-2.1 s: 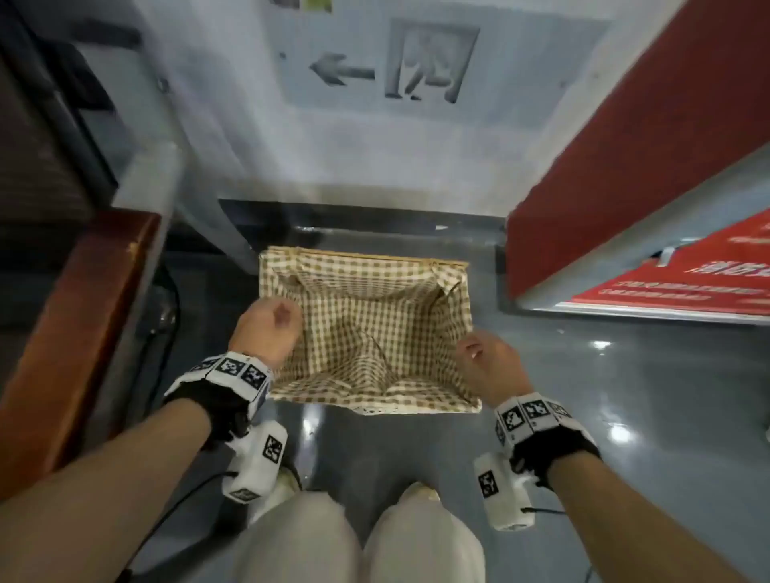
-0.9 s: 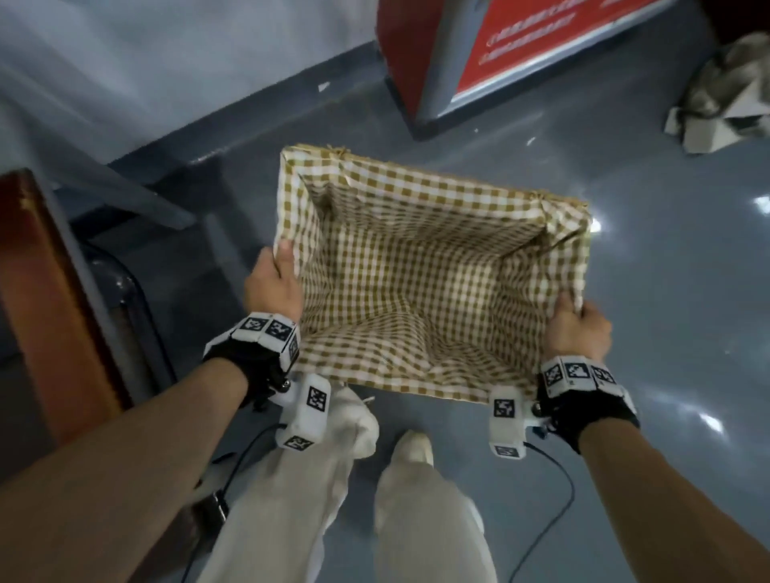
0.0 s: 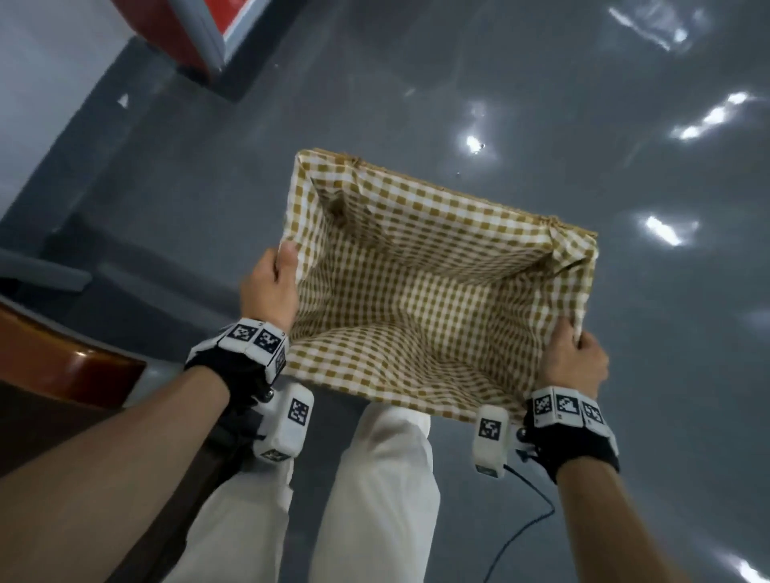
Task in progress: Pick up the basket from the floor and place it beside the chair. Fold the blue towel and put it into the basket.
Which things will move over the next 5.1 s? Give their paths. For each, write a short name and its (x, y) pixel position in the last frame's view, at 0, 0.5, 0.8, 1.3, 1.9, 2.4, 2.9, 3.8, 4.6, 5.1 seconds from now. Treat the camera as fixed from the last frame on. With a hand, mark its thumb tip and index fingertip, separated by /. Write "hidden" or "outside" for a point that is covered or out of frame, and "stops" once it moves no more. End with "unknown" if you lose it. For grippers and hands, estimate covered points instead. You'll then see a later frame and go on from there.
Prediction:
checkered cloth-lined basket: (431, 288) (401, 443) (397, 491) (374, 576) (373, 517) outside stops
left hand: (287, 240)/(292, 277) (267, 368)/(271, 390) (287, 425)/(291, 432) (274, 500)/(276, 501) (301, 453)/(296, 455) (148, 580)/(161, 569) outside outside outside outside
right hand: (568, 321)/(557, 346) (539, 492)/(525, 494) (512, 534)/(496, 544) outside (460, 548)/(449, 556) (278, 563)/(285, 546) outside outside outside outside

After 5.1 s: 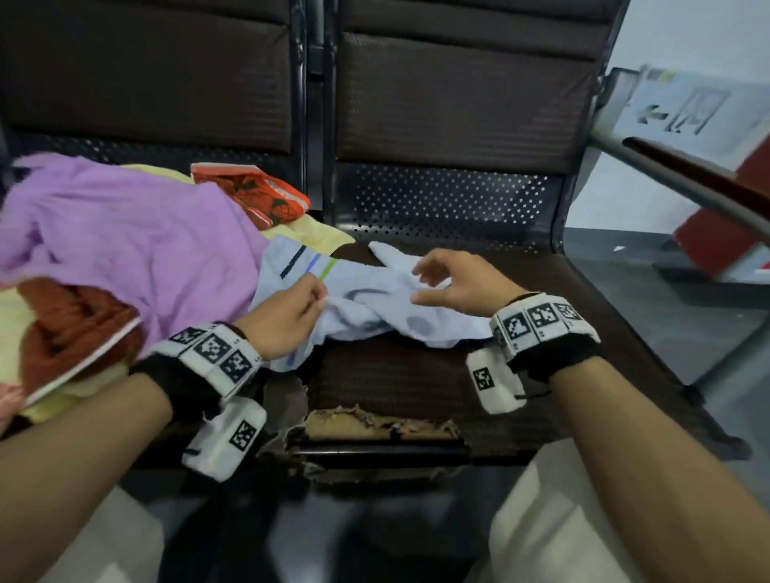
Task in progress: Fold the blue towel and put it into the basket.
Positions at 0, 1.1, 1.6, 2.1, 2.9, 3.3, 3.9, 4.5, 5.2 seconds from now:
light blue striped towel: (367, 301) (389, 323) (409, 348) (402, 294) (394, 305) (384, 305) (390, 283) (429, 329) (395, 288)
left hand: (327, 301)/(326, 302) (350, 235)/(361, 247) (370, 252)/(359, 284) (374, 220)/(377, 208) (342, 238)/(345, 236) (341, 240)/(348, 240) (336, 205)/(327, 197) (413, 276)/(424, 280) (342, 233)/(341, 243)
right hand: (408, 299)/(414, 276) (387, 247)/(392, 239) (418, 347)/(418, 338) (419, 211)/(433, 235) (456, 278)/(454, 287) (430, 305)/(444, 283) (435, 227)/(448, 218) (438, 246)/(426, 262) (418, 226)/(429, 230)

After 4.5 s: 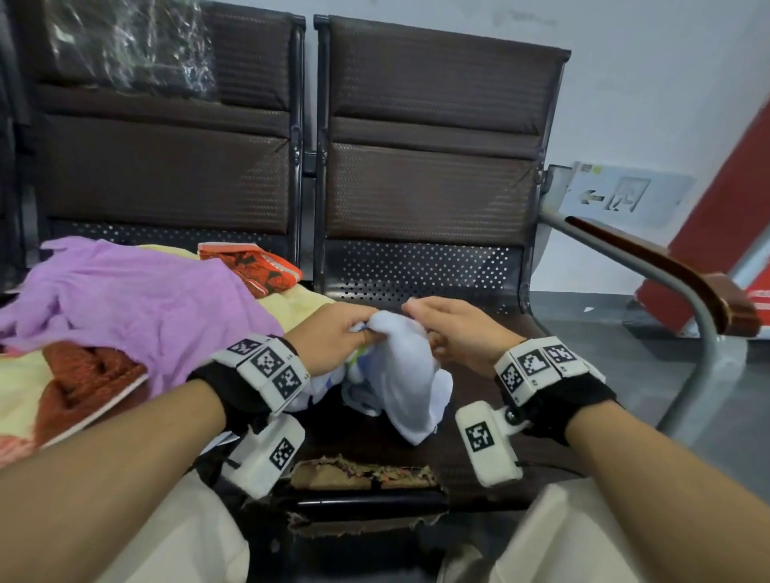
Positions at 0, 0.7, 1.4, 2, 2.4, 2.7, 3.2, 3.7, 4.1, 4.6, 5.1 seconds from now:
light blue striped towel: (391, 367) (372, 340) (364, 354) (355, 349) (358, 355) (356, 359) (355, 366) (354, 363) (328, 357) (318, 386) (329, 370)
left hand: (386, 331)/(395, 334) (328, 298)/(326, 306) (328, 296)/(329, 268) (333, 302)/(336, 309) (314, 255)/(319, 260) (311, 260)/(324, 264) (336, 286)/(346, 292) (331, 288)/(345, 298) (243, 277)/(253, 277) (206, 265)/(220, 289) (222, 291)/(206, 293)
right hand: (405, 306)/(398, 319) (389, 290)/(399, 293) (385, 290)/(373, 270) (368, 298)/(357, 297) (379, 277)/(374, 270) (367, 291)/(368, 297) (335, 294)/(343, 295) (341, 290)/(346, 303) (364, 353)/(406, 351) (417, 363)/(414, 360) (433, 320)/(444, 325)

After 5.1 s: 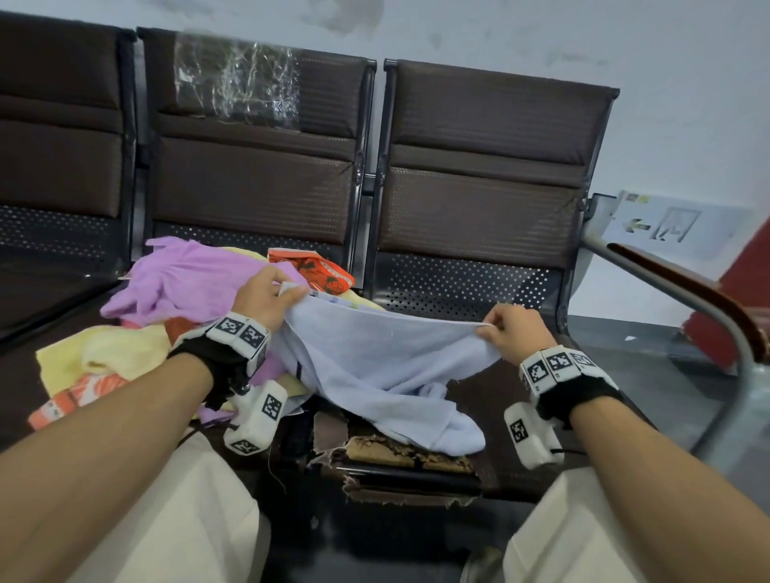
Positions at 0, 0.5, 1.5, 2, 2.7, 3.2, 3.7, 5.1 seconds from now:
light blue striped towel: (385, 361) (425, 313) (417, 348) (406, 359) (400, 371) (389, 357) (389, 351) (446, 393)
left hand: (304, 287)/(291, 288) (321, 217)/(313, 230) (354, 246)/(356, 268) (379, 275)/(383, 281) (393, 297)/(404, 305) (346, 269)/(358, 283) (386, 263)/(360, 264) (402, 345)/(411, 349)
right hand: (477, 327)/(487, 332) (563, 203)/(564, 209) (496, 278)/(489, 272) (433, 290)/(432, 293) (392, 302)/(416, 291) (426, 301)/(425, 282) (450, 277)/(445, 279) (503, 356)/(507, 368)

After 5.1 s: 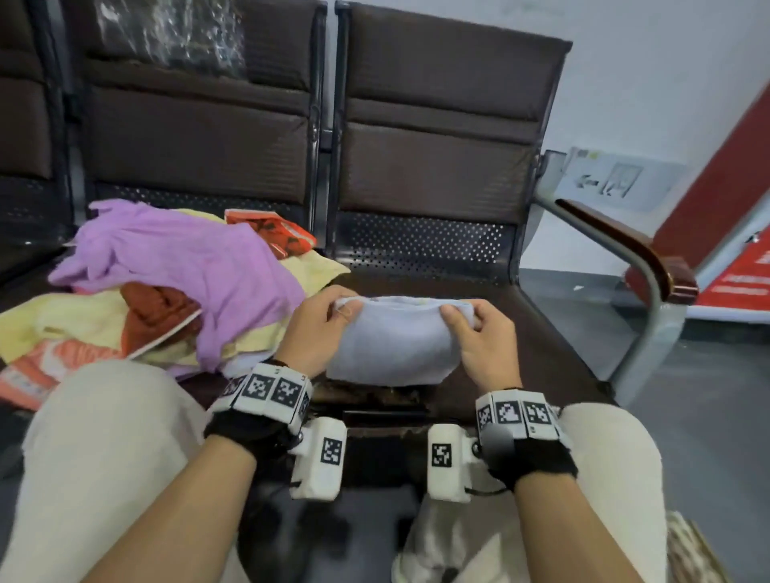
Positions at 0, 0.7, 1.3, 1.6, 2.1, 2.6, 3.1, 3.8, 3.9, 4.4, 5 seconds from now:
light blue striped towel: (395, 340) (388, 341) (385, 352) (387, 346) (386, 340) (379, 342) (396, 256) (715, 454) (718, 508) outside outside
left hand: (354, 300)/(363, 303) (356, 289)/(352, 283) (377, 347)/(381, 344) (361, 383)/(372, 362) (350, 327)/(355, 325) (347, 325)/(347, 318) (407, 280)/(402, 251) (655, 414)/(633, 403) (660, 469)/(638, 457) (580, 581)/(559, 577) (600, 514)/(600, 518)
right hand: (445, 306)/(449, 316) (428, 321)/(432, 309) (429, 396)/(406, 368) (432, 364)/(418, 357) (422, 335)/(423, 325) (404, 329)/(428, 338) (412, 234)/(424, 209) (769, 430)/outside (769, 494)/outside outside (629, 553)/(618, 544)

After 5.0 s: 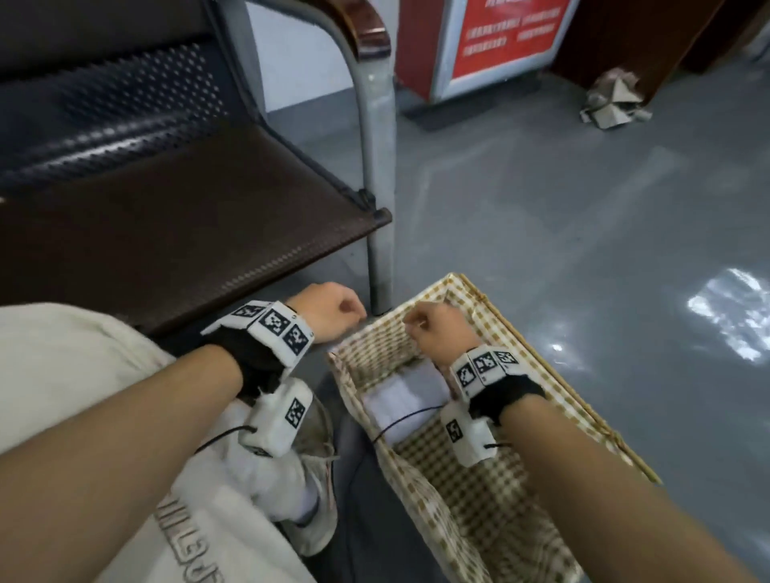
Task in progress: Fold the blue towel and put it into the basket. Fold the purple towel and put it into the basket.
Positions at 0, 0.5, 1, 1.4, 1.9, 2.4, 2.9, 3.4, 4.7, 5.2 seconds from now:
left hand: (364, 313)/(369, 316) outside outside outside outside outside outside outside outside outside
right hand: (409, 327)/(403, 324) outside outside outside outside outside outside outside outside outside

